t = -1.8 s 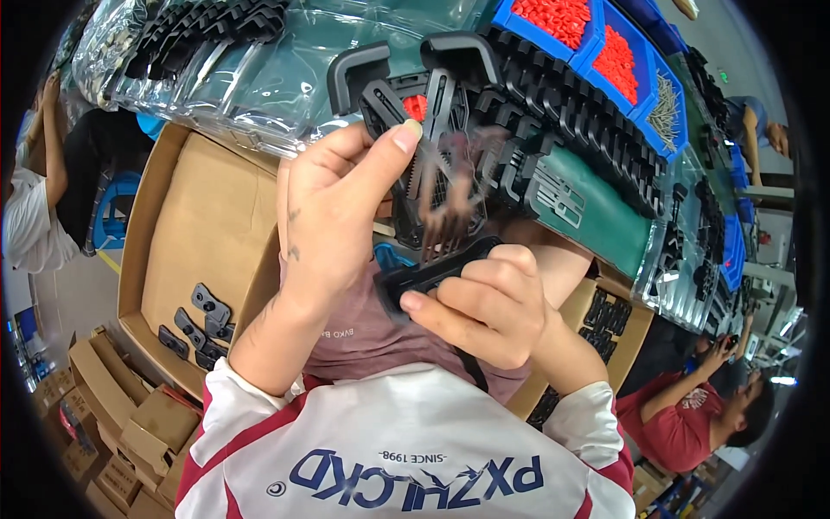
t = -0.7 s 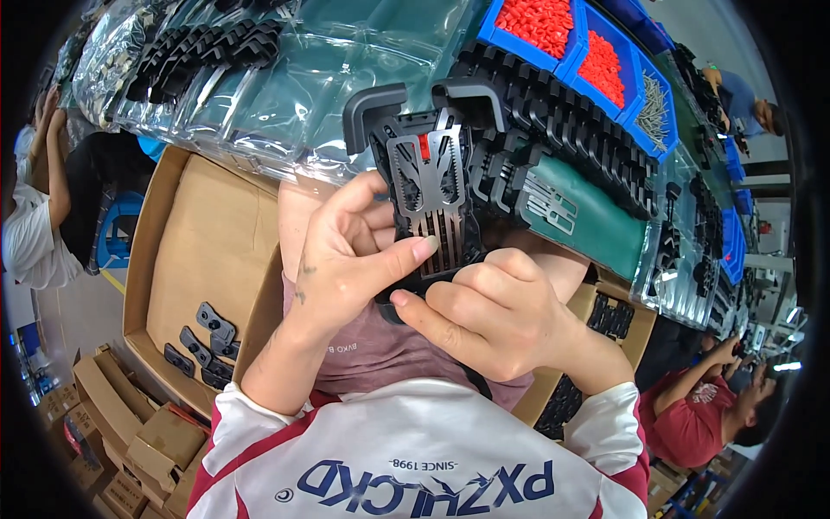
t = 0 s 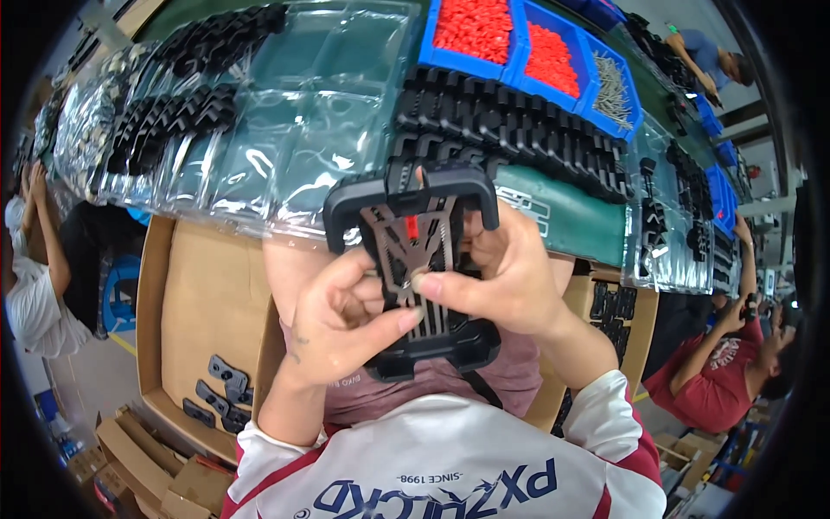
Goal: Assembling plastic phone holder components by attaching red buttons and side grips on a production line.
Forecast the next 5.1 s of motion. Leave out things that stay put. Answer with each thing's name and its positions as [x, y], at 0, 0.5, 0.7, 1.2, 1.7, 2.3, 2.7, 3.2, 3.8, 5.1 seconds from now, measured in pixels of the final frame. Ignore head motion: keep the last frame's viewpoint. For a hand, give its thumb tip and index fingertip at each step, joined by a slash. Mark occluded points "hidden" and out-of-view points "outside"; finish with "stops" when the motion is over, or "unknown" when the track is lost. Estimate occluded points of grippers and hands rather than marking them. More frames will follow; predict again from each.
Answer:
black phone holder assembly: [418, 259] [393, 264] [355, 266] [365, 260] [381, 261] [379, 276] [383, 272] [383, 266] [380, 263] [365, 279]
black bottom grip with slotted metal plate: [427, 311] [412, 313] [375, 315] [375, 316] [392, 321] [391, 341] [394, 345] [395, 339] [392, 338] [380, 333]
small red gear: hidden hidden hidden hidden [468, 259] [366, 297] [368, 297] [369, 292] hidden [352, 300]
left hand: [408, 318]/[401, 245] [386, 315]/[298, 203] [362, 324]/[304, 216] [359, 320]/[280, 208] [367, 312]/[277, 206] [374, 326]/[295, 208] [376, 330]/[293, 209] [379, 321]/[299, 206] [377, 323]/[301, 209] [359, 336]/[315, 236]
right hand: [428, 284]/[425, 181] [436, 298]/[417, 202] [535, 78]/[524, 61] [553, 36]/[555, 37] [458, 271]/[463, 238] [371, 311]/[365, 284] [371, 312]/[373, 280] [372, 306]/[377, 276] unknown

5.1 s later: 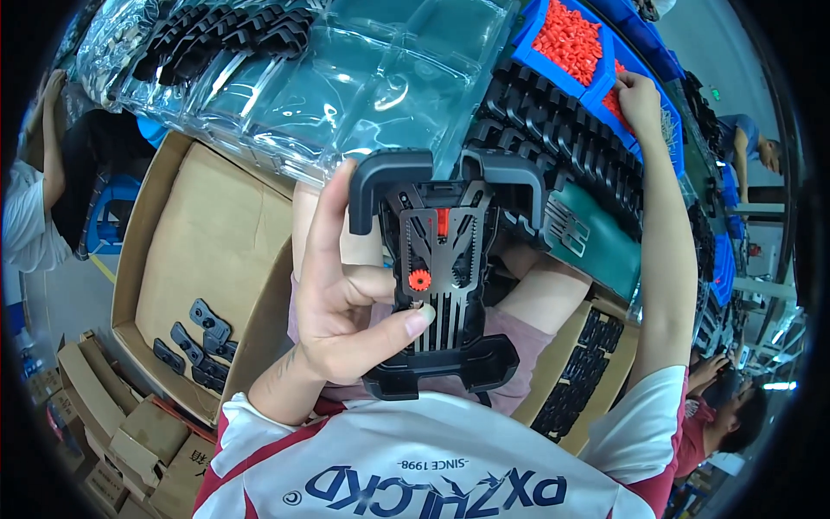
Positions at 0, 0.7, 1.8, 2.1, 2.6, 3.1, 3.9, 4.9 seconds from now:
black phone holder assembly: [438, 259] [447, 258] [449, 258] [451, 257] [448, 253] [453, 252] [428, 260] [423, 272]
black bottom grip with slotted metal plate: [442, 320] [451, 319] [452, 323] [454, 318] [451, 315] [459, 309] [439, 313] [434, 325]
small red gear: [419, 279] [425, 279] [428, 275] [432, 274] [428, 272] [433, 271] [411, 277] [405, 289]
small red gear: hidden [609, 211] [473, 271] [473, 268] [469, 267] [473, 264] [448, 269] [443, 283]
left hand: [412, 319]/[393, 200] [425, 323]/[410, 204] [426, 320]/[405, 200] [426, 319]/[403, 199] [424, 310]/[398, 191] [428, 310]/[399, 189] [408, 309]/[335, 186] [405, 320]/[326, 196]
right hand: [615, 82]/[616, 80] [606, 222]/[601, 178] [473, 285]/[479, 260] [473, 286]/[479, 264] [472, 280]/[476, 264] [471, 279]/[494, 269] [657, 132]/[649, 124] [682, 122]/[680, 116]

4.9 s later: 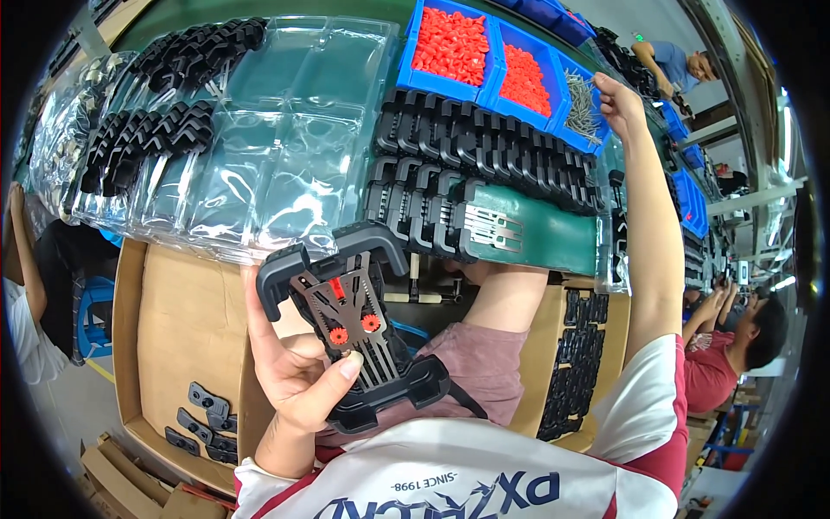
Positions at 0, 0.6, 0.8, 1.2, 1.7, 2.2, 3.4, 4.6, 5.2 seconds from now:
black phone holder assembly: [350, 318] [344, 264] [341, 261] [347, 264] [343, 262] [343, 268] [333, 274] [368, 298] [418, 278]
black bottom grip with slotted metal plate: [373, 362] [366, 318] [366, 314] [365, 327] [363, 321] [367, 319] [359, 334] [394, 343] [432, 321]
small red gear: [338, 336] [332, 279] [331, 274] [340, 277] [336, 279] [332, 282] [324, 289] [356, 313] [406, 290]
small red gear: [371, 323] [363, 265] [361, 260] [364, 260] [359, 257] [361, 265] [350, 272] [386, 302] [436, 280]
thin metal spring: [593, 80] [567, 165] [401, 316] [364, 304] [356, 300] [362, 315] [352, 314] [382, 344] [427, 319]
thin metal spring: hidden hidden [437, 290] [413, 310] [401, 298] [388, 285] [374, 311] [393, 340] [436, 316]
left hand: [347, 363]/[252, 274] [341, 315]/[252, 224] [342, 307]/[249, 221] [344, 312]/[266, 233] [342, 314]/[270, 243] [336, 313]/[262, 232] [344, 336]/[259, 244] [365, 332]/[267, 250] [406, 322]/[317, 227]
right hand: [598, 81]/[595, 76] [587, 176]/[581, 145] [439, 297]/[430, 269] [376, 317]/[364, 298] [380, 311]/[362, 299] [408, 318]/[400, 272] [388, 324]/[379, 291] [566, 303]/[573, 301] [567, 328]/[559, 321]

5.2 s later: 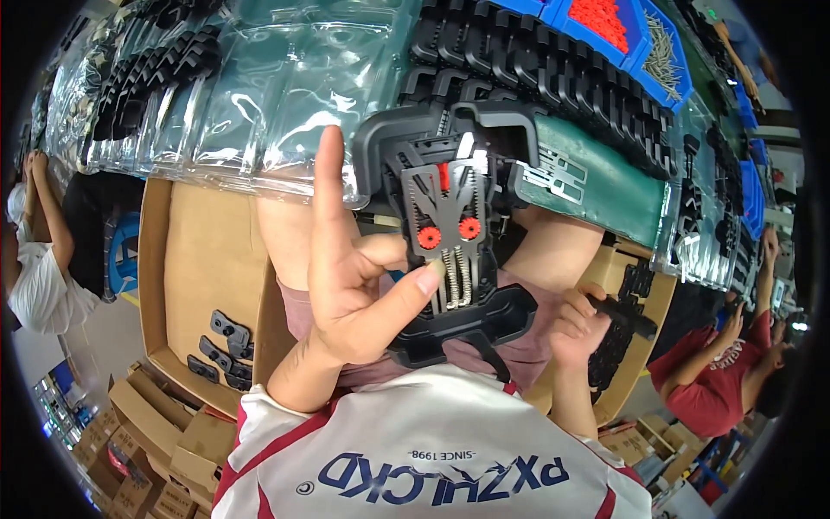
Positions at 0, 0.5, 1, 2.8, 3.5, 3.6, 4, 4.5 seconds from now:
black phone holder assembly: [446, 223] [412, 239] [418, 217] [420, 299] [379, 268] [396, 267] [427, 331] [264, 332]
black bottom grip with slotted metal plate: [456, 282] [432, 295] [445, 270] hidden [407, 345] hidden hidden hidden
small red gear: [428, 237] [394, 256] [403, 235] hidden hidden hidden hidden hidden
small red gear: [469, 228] [436, 243] [439, 216] hidden hidden hidden hidden hidden
thin metal spring: [450, 279] [420, 296] [436, 270] hidden hidden hidden hidden hidden
thin metal spring: [463, 276] [434, 292] [448, 263] hidden hidden hidden hidden hidden
black cover plate: [622, 315] [592, 231] [609, 246] hidden [379, 268] [384, 320] hidden hidden
left hand: [425, 278]/[321, 152] [402, 283]/[293, 176] [414, 275]/[325, 180] [422, 302]/[401, 231] [380, 300]/[372, 241] [390, 305]/[381, 254] [454, 339]/[408, 295] [349, 334]/[238, 257]
right hand: [612, 303]/[606, 293] [588, 255]/[559, 223] [618, 277]/[590, 230] [465, 277]/[464, 238] [414, 306]/[448, 296] [405, 305]/[443, 279] [406, 350]/[417, 301] [285, 434]/[228, 287]

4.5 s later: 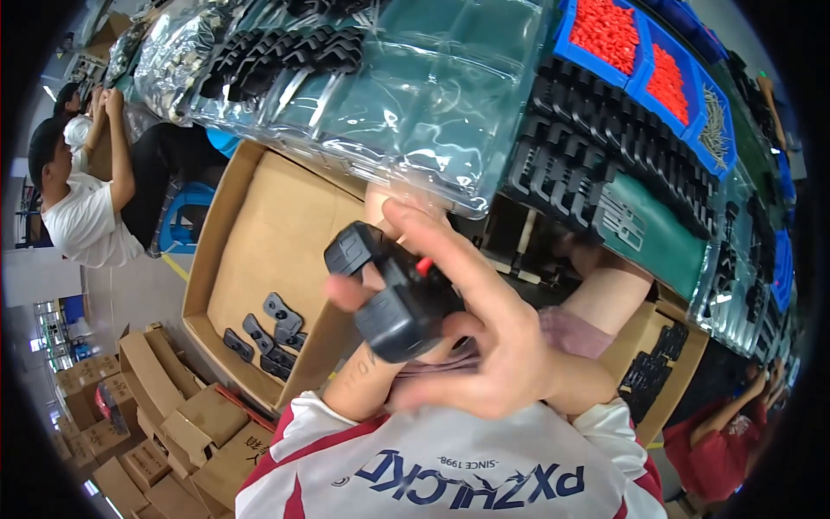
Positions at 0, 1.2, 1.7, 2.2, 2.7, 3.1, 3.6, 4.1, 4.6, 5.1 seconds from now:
black phone holder assembly: [402, 292] [306, 273] [284, 258] [406, 304] [481, 208] outside [709, 51] [758, 110] stops
black bottom grip with slotted metal plate: hidden [335, 362] [326, 345] [465, 290] [573, 236] hidden hidden hidden hidden hidden
left hand: [473, 309]/[403, 222] [308, 305]/[239, 193] [293, 293]/[209, 177] [445, 347]/[359, 204] [546, 274]/[480, 138] [460, 300]/[452, 245] [417, 299]/[419, 271] [324, 289]/[317, 268] [284, 328]/[262, 322] [280, 309]/[266, 308]
right hand: [397, 388]/[400, 240] [415, 426]/[459, 256] [410, 389]/[480, 253] [469, 329]/[458, 275] [564, 122]/[528, 142] unknown

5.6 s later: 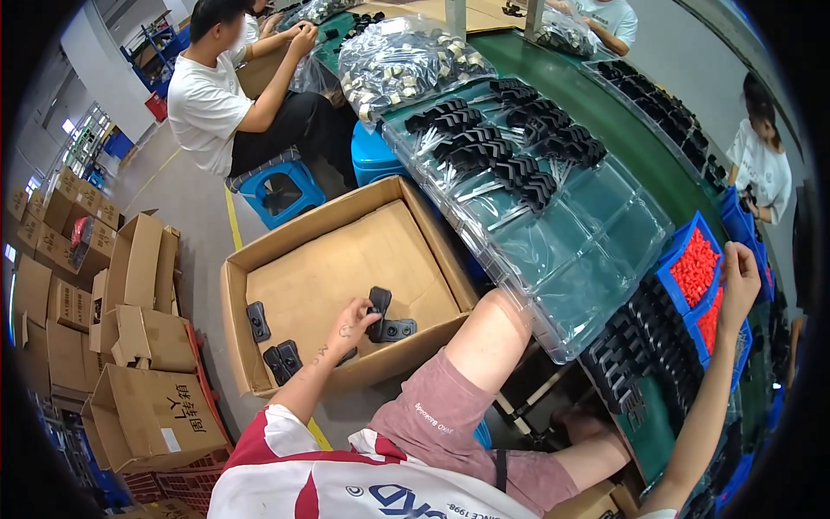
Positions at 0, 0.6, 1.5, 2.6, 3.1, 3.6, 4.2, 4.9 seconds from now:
black holder base plate: [377, 314] [633, 291] [643, 376] [642, 345] [641, 342] [644, 351] [639, 345] [638, 314]
red button: hidden [695, 293] [656, 365] [657, 329] [655, 327] [660, 335] [656, 333] [652, 299]
black side grip with metal arm: hidden hidden hidden [678, 481] [723, 450] [681, 348] [681, 342] [683, 298]
left hand: [374, 316]/[370, 307] [616, 241]/[645, 261] [641, 389]/[658, 345] [643, 344]/[651, 331] [643, 341]/[651, 328] [645, 341]/[654, 331] [645, 349]/[648, 336] [641, 321]/[645, 297]
right hand: [730, 248]/[726, 246] [694, 301]/[695, 283] [668, 374]/[673, 359] [673, 494]/[684, 478] [713, 461]/[725, 452] [698, 351]/[701, 336] [698, 344]/[697, 319] [609, 185]/[603, 183]

